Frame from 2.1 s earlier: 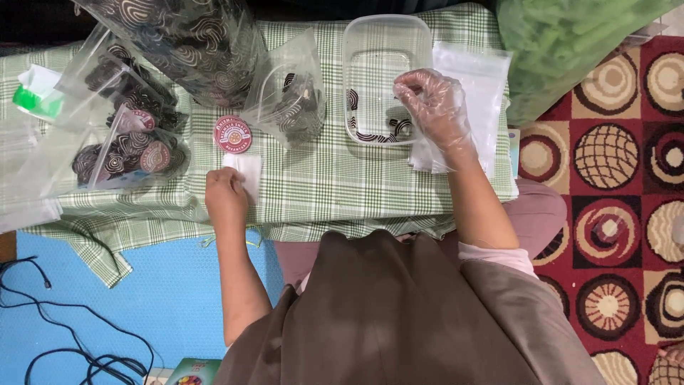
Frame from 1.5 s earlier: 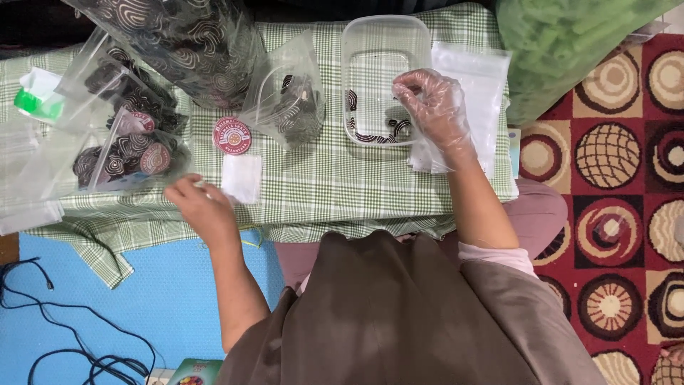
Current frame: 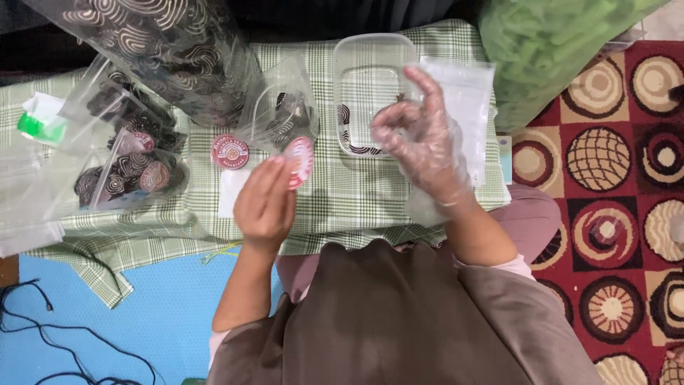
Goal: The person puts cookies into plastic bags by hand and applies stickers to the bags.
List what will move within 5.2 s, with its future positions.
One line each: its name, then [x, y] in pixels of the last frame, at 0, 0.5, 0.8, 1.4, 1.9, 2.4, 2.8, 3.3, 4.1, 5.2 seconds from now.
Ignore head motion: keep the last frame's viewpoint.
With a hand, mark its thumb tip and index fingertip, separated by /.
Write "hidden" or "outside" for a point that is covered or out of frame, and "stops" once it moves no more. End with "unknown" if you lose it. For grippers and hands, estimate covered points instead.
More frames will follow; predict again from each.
round red label sticker: [298, 161] [353, 140] [397, 115] [397, 110] [395, 114] [393, 118] [388, 120] [378, 126] [358, 150] [354, 170]
small clear plastic sleeve: [291, 171] [339, 158] [343, 165] [362, 166] [369, 173] [368, 176] [367, 181] [366, 184] [355, 183] [354, 174]
left hand: [286, 173]/[291, 164] [343, 159]/[338, 142] [339, 154]/[321, 132] [360, 148]/[364, 150] [363, 149]/[373, 150] [366, 150]/[368, 162] [367, 156]/[365, 175] [368, 161]/[362, 173] [364, 154]/[346, 165] [345, 141]/[347, 162]
right hand: [379, 136]/[405, 64] [365, 133]/[384, 92] [409, 110]/[424, 86] [422, 112]/[430, 99] [423, 115]/[425, 105] [418, 115]/[420, 107] [408, 118]/[410, 108] [393, 120]/[394, 110] [374, 141]/[368, 132] [368, 156]/[371, 159]

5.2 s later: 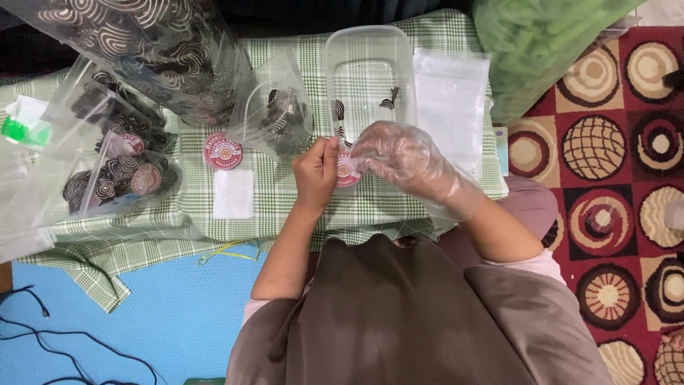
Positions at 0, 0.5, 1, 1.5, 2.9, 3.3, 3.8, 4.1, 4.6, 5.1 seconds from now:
round red label sticker: [344, 168] [343, 168] [340, 166] [340, 114] [259, 98] [260, 105] hidden hidden hidden hidden
small clear plastic sleeve: [345, 171] [344, 169] [342, 167] [341, 112] [259, 96] [260, 103] hidden hidden hidden hidden
left hand: [335, 138]/[338, 159] [329, 134]/[335, 155] [326, 133]/[339, 149] [282, 168]/[279, 154] [244, 136]/[246, 134] [242, 133]/[244, 131] [247, 133]/[247, 125] stops
right hand: [357, 153]/[361, 156] [346, 156]/[349, 154] [351, 159]/[354, 161] [358, 96]/[344, 79] [263, 28]/[245, 16] [256, 52]/[254, 38] [237, 119]/[265, 85] [249, 122]/[271, 92] [249, 118]/[262, 94] [275, 127]/[269, 112]

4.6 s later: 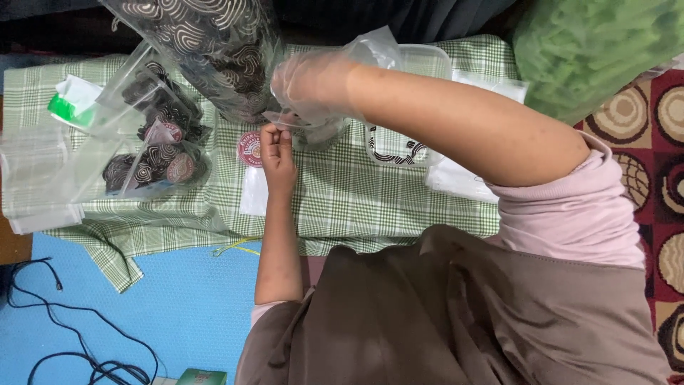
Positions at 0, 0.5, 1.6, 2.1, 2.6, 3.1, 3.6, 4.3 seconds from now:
round red label sticker: hidden hidden [319, 135] [331, 142] stops
small clear plastic sleeve: hidden hidden [319, 135] [331, 142] stops
clear zip bag of swirl cookies: [310, 123] [312, 127] [312, 113] [324, 120] [324, 119] [325, 121] [327, 125] [329, 125]
left hand: [287, 134]/[288, 128] [288, 135]/[289, 130] [303, 108]/[296, 93] [302, 110]/[300, 106] [306, 111]/[305, 112] [308, 115]/[306, 115] [323, 117]/[318, 113] [321, 116]/[314, 114]
right hand: [292, 120]/[307, 98] [315, 131]/[311, 116] [340, 88]/[335, 83] [351, 92]/[352, 95] [347, 99]/[350, 101] [343, 99]/[353, 106] [323, 110]/[327, 109] [328, 111]/[334, 111]

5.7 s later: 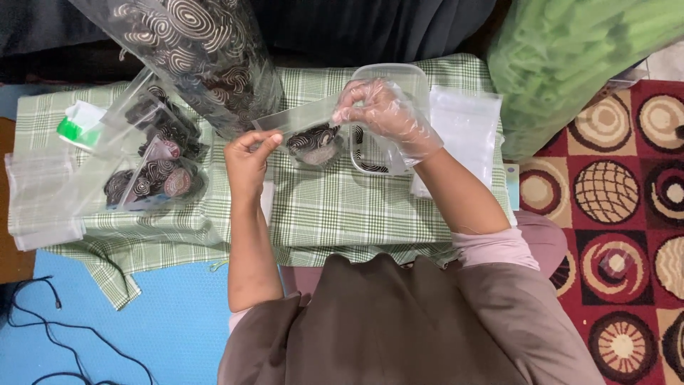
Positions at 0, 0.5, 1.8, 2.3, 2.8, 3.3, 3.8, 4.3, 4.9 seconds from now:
round red label sticker: [317, 154] [313, 154] [313, 153] [312, 153] [311, 147] [311, 146] [312, 125] [494, 49] [476, 72]
small clear plastic sleeve: [317, 154] [313, 154] [313, 153] [312, 153] [311, 147] [311, 146] [312, 125] [494, 49] [476, 72]
clear zip bag of swirl cookies: [312, 134] [308, 134] [304, 137] [304, 135] [301, 130] [305, 128] [308, 107] [501, 32] [487, 56]
left hand: [282, 138]/[278, 137] [277, 138]/[275, 138] [278, 136]/[279, 132] [281, 136]/[282, 128] [268, 132]/[271, 125] [275, 124]/[279, 116] [252, 128]/[254, 110] [274, 170]/[284, 172] [281, 169]/[290, 173]
right hand: [330, 116]/[339, 125] [332, 116]/[338, 122] [332, 113]/[330, 112] [329, 115]/[328, 111] [352, 94]/[352, 74] [359, 107]/[358, 77] [350, 80]/[345, 77] [562, 26]/[559, 19] [532, 54]/[532, 49]

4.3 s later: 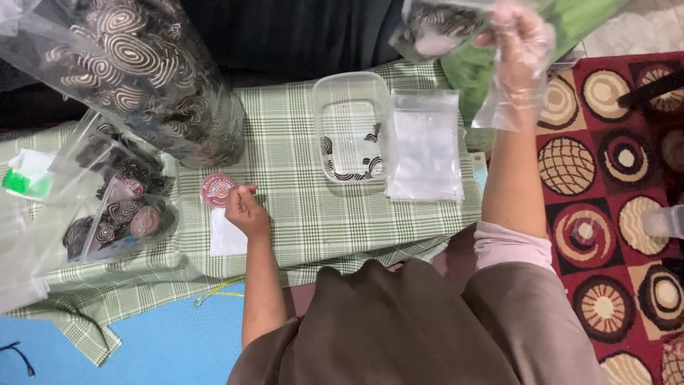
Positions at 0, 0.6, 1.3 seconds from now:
round red label sticker: [436, 44] [426, 66] [427, 65]
small clear plastic sleeve: [436, 44] [426, 66] [427, 65]
clear zip bag of swirl cookies: [440, 27] [434, 50] [436, 51]
right hand: [496, 14]/[492, 8] [475, 43]/[475, 38] [489, 52]/[497, 51]

